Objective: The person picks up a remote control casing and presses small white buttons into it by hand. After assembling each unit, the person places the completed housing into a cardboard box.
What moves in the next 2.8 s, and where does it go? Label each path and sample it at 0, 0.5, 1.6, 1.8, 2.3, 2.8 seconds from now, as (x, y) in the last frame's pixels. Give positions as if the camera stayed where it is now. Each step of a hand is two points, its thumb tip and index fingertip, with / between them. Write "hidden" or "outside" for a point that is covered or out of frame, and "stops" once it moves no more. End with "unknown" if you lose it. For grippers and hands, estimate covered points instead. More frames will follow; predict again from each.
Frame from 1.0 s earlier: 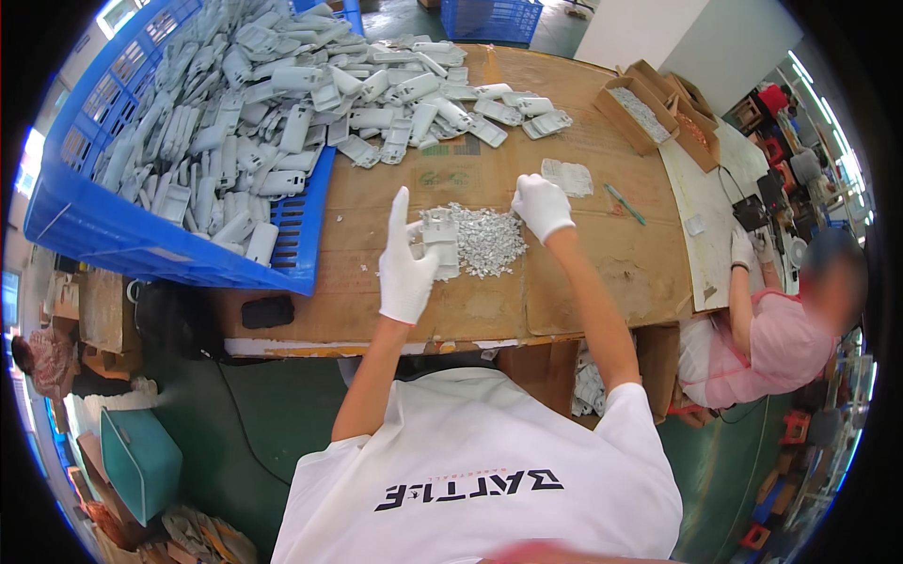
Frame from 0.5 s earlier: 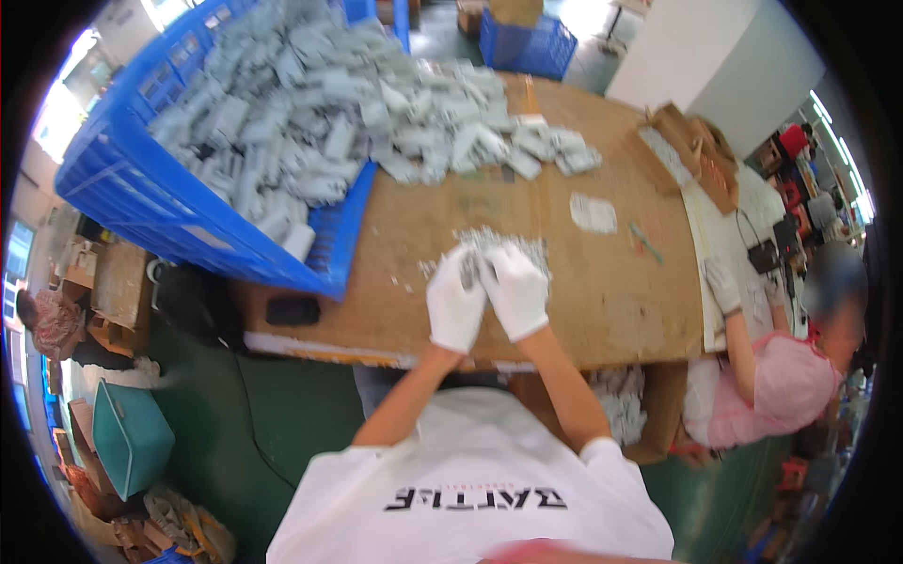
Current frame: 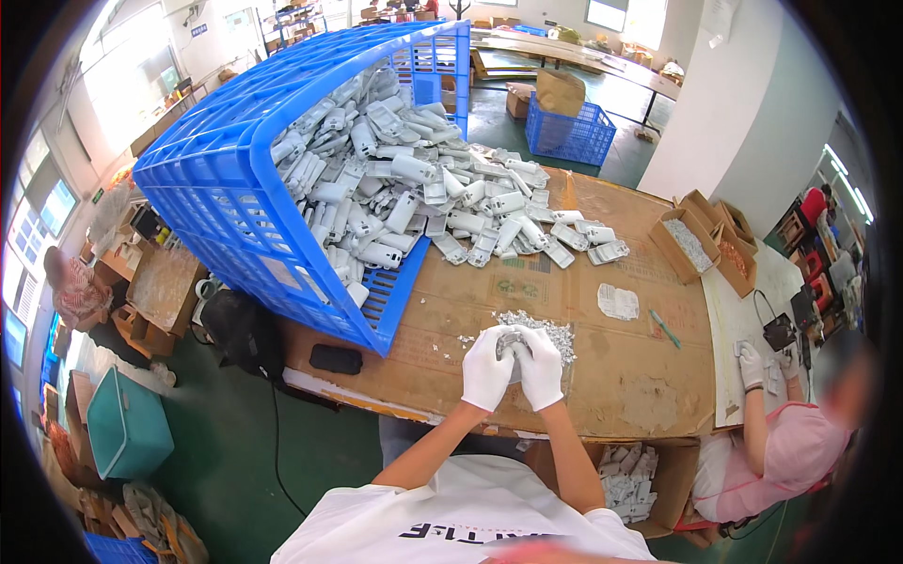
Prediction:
white remote control casing: (511, 352) (519, 366) (563, 344) (668, 334) hidden hidden
white remote control casing: (557, 252) (557, 252) (557, 252) (557, 252) (538, 267) (514, 275)
left hand: (508, 350)/(508, 330) (513, 360)/(515, 343) (559, 339)/(558, 312) (573, 302)/(573, 267) (537, 279)/(533, 278) (516, 276)/(512, 258)
right hand: (517, 347)/(517, 328) (523, 356)/(521, 342) (567, 354)/(562, 353) (671, 334)/(665, 344) (641, 330)/(647, 318) (567, 332)/(568, 332)

